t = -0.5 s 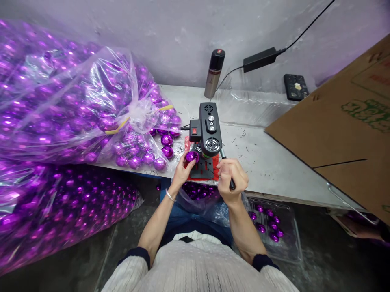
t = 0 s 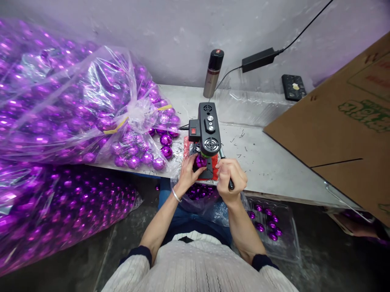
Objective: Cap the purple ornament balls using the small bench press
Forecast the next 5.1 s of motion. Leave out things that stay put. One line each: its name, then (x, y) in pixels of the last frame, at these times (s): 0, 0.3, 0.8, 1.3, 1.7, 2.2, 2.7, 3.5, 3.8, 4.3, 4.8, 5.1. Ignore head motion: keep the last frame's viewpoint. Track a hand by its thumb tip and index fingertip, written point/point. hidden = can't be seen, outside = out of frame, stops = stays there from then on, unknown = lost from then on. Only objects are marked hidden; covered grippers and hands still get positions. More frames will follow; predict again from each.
shiny purple ornament ball: (200, 161) (202, 162) (203, 162) (202, 162) (202, 162) (200, 206) stops
shiny purple ornament ball: (167, 152) (167, 152) (167, 152) (167, 152) (167, 152) (167, 152) (168, 146) (187, 159) (197, 160) (201, 161) stops
left hand: (206, 167)/(199, 154) (207, 168)/(200, 154) (206, 168)/(199, 155) (206, 169)/(200, 155) (206, 169)/(200, 155) (189, 170)/(180, 153) (176, 149)/(169, 139) (188, 157)/(189, 157) (202, 163)/(195, 153) (206, 167)/(199, 154) stops
right hand: (223, 167)/(215, 175) (223, 167)/(215, 175) (219, 175)/(213, 178) (219, 179)/(212, 179) (223, 172)/(215, 178) (221, 170)/(215, 178) (222, 170)/(214, 178) (226, 162)/(219, 173) (225, 162)/(219, 172) (224, 166)/(216, 174) (218, 175)/(212, 178) (218, 177)/(212, 179)

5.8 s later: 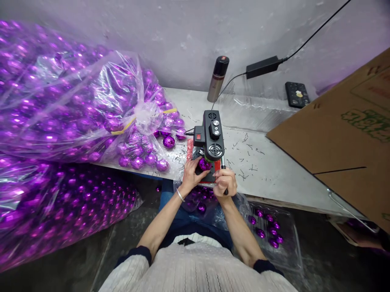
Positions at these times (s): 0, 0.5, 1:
shiny purple ornament ball: (204, 164) (205, 175) hidden
black-handled bench press lever: (224, 182) (236, 177) (229, 180)
left hand: (209, 171)/(202, 158) (207, 184)/(204, 169) (171, 139)/(167, 137)
right hand: (222, 181)/(215, 182) (230, 168)/(221, 177) (225, 173)/(218, 181)

